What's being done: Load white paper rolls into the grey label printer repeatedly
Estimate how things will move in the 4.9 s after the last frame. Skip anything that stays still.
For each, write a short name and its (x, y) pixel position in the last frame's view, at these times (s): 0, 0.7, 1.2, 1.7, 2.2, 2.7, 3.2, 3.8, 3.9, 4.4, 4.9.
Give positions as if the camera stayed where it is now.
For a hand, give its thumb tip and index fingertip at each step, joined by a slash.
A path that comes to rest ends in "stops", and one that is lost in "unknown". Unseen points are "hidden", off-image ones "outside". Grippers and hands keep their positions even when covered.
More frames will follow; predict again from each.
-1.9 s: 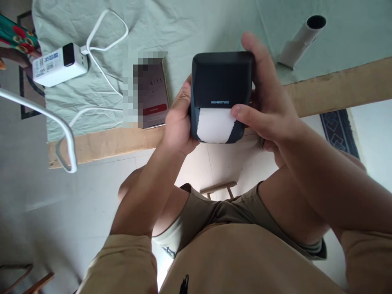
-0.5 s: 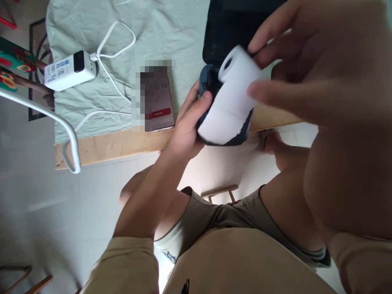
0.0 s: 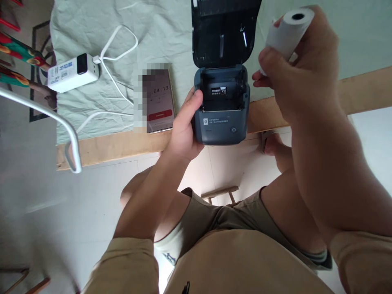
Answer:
grey label printer: (222, 106) (221, 105) (223, 105) (224, 105) (225, 107) (223, 106) (221, 103) (227, 105) (229, 105) (227, 103) (229, 101)
thick white paper roll: (287, 37) (256, 71) stops
thin white paper roll with wide black core: (301, 57) (301, 57) (320, 31) (284, 54) (228, 89) (224, 101) (223, 120) (229, 133) (230, 132) (225, 126) (233, 93)
left hand: (199, 88)/(216, 86) (200, 89)/(216, 89) (202, 87)/(219, 88) (204, 89)/(220, 86) (209, 92)/(220, 87) (216, 108)/(212, 83) (212, 106)/(208, 83) (218, 103)/(219, 91) (204, 89)/(221, 92) (201, 100)/(204, 100) (208, 89)/(219, 87)
right hand: (264, 61)/(275, 35) (304, 51)/outside (299, 56)/(329, 2) unknown

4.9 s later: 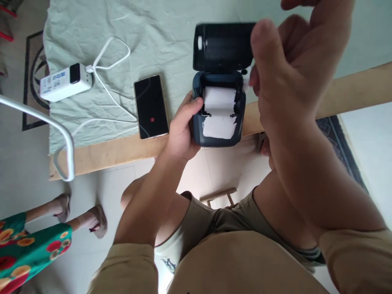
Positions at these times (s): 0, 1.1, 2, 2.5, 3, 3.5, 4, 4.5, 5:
grey label printer: (219, 108) (217, 112) (212, 112) (211, 112) (214, 113) (217, 112) (217, 109) (215, 113) (219, 110)
thick white paper roll: (243, 79) (243, 79) (245, 77) (271, 59) (209, 100) (212, 113) (212, 126) (209, 139) (216, 131)
thin white paper roll with wide black core: (219, 102) (307, 42) (270, 84) stops
left hand: (198, 96)/(209, 94) (200, 100)/(206, 97) (189, 98)/(202, 98) (190, 98)/(204, 96) (197, 97)/(205, 92) (213, 114)/(202, 83) (212, 122)/(195, 80) (207, 109)/(209, 96) (204, 93)/(211, 90)
right hand: (267, 25)/(272, 12) (306, 43)/(300, 21) (236, 91)/(237, 56) (269, 82)/outside (228, 95)/(222, 98) (255, 72)/(255, 9) (232, 111)/(224, 93) (214, 117)/(216, 77) (218, 115)/(224, 74)

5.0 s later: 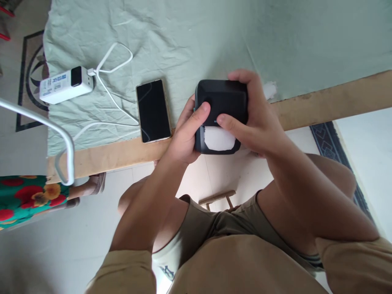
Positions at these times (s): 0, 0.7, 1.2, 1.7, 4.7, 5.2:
grey label printer: (220, 116) (220, 116) (219, 115) (221, 114) (216, 115) (213, 118)
thick white paper roll: (219, 138) (222, 138) (217, 141) (225, 142) (217, 113) (234, 88)
left hand: (206, 100)/(213, 97) (212, 98)/(215, 97) (210, 98)/(212, 99) (215, 100)/(220, 99) (199, 98)/(215, 91) (194, 100)/(209, 101)
right hand: (220, 121)/(225, 82) (220, 118)/(230, 81) (221, 119)/(227, 80) (223, 116)/(229, 79) (219, 104)/(218, 98) (238, 102)/(245, 61)

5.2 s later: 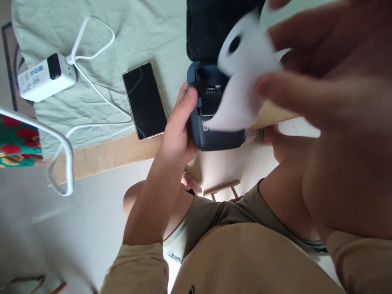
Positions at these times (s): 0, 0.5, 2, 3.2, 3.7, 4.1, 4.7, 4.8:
grey label printer: (216, 106) (219, 103) (222, 100) (224, 102) (214, 105) (221, 102) (215, 98) (215, 98)
thick white paper roll: (248, 57) outside hidden hidden (323, 21) stops
thin white paper roll with wide black core: (279, 71) (279, 71) (292, 27) (221, 102) (217, 140) (223, 131) (214, 122) (213, 122)
left hand: (190, 83)/(209, 83) (192, 79)/(213, 79) (195, 77)/(214, 78) (222, 113)/(209, 87) (204, 104)/(205, 81) (191, 83)/(208, 73) (188, 97)/(195, 92) (187, 99)/(194, 96)
right hand: (250, 82)/(261, 14) (329, 18)/outside (275, 61)/outside (289, 37)/outside (215, 121)/(214, 59) (236, 93)/(234, 41) (230, 113)/(230, 29) (229, 114)/(230, 29)

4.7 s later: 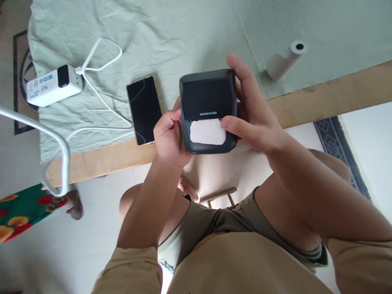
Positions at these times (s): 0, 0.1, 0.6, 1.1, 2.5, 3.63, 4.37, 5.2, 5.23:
grey label printer: (209, 111) (209, 111) (213, 113) (213, 114) (209, 115) (214, 117) (218, 116) (211, 115) (211, 115)
thick white paper roll: (287, 61) (287, 61) (287, 61) (287, 61) (281, 64) (221, 102) (220, 123) (212, 145) (213, 146)
thin white paper roll with wide black core: (208, 131) (208, 131) (214, 104) (215, 106) (247, 82) stops
left hand: (185, 109)/(191, 105) (184, 110)/(191, 108) (194, 99)/(204, 96) (198, 101)/(202, 86) (185, 100)/(200, 94) (197, 102)/(202, 89) (218, 127)/(201, 82) (200, 107)/(204, 91) (202, 108)/(204, 92)
right hand: (220, 125)/(220, 58) (219, 125)/(221, 57) (238, 57)/(255, 47) (217, 112)/(214, 98) (269, 82)/(286, 34) (229, 107)/(219, 99) (256, 79)/outside (219, 128)/(225, 67) (219, 128)/(224, 68)

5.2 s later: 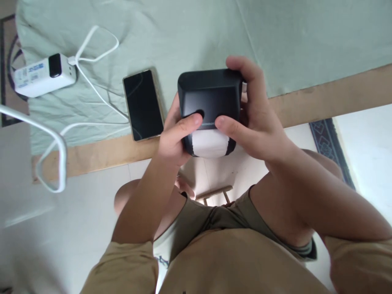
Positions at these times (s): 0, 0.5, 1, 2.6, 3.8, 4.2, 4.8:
thick white paper roll: (210, 143) (207, 140) (199, 138) (294, 43) hidden hidden (274, 63)
thin white paper roll with wide black core: (246, 80) (246, 80) (246, 80) (246, 80) (278, 74) (218, 89) (216, 102)
left hand: (200, 104)/(203, 87) (179, 96)/(200, 91) (179, 110)/(183, 101) (191, 99)/(194, 81) (188, 101)/(192, 85) (199, 103)/(198, 79) (203, 105)/(203, 82)
right hand: (217, 126)/(225, 64) (219, 124)/(226, 58) (214, 125)/(221, 55) (278, 69)/(288, 37) (286, 66)/(273, 39) (227, 99)/(216, 79) (230, 102)/(214, 106)

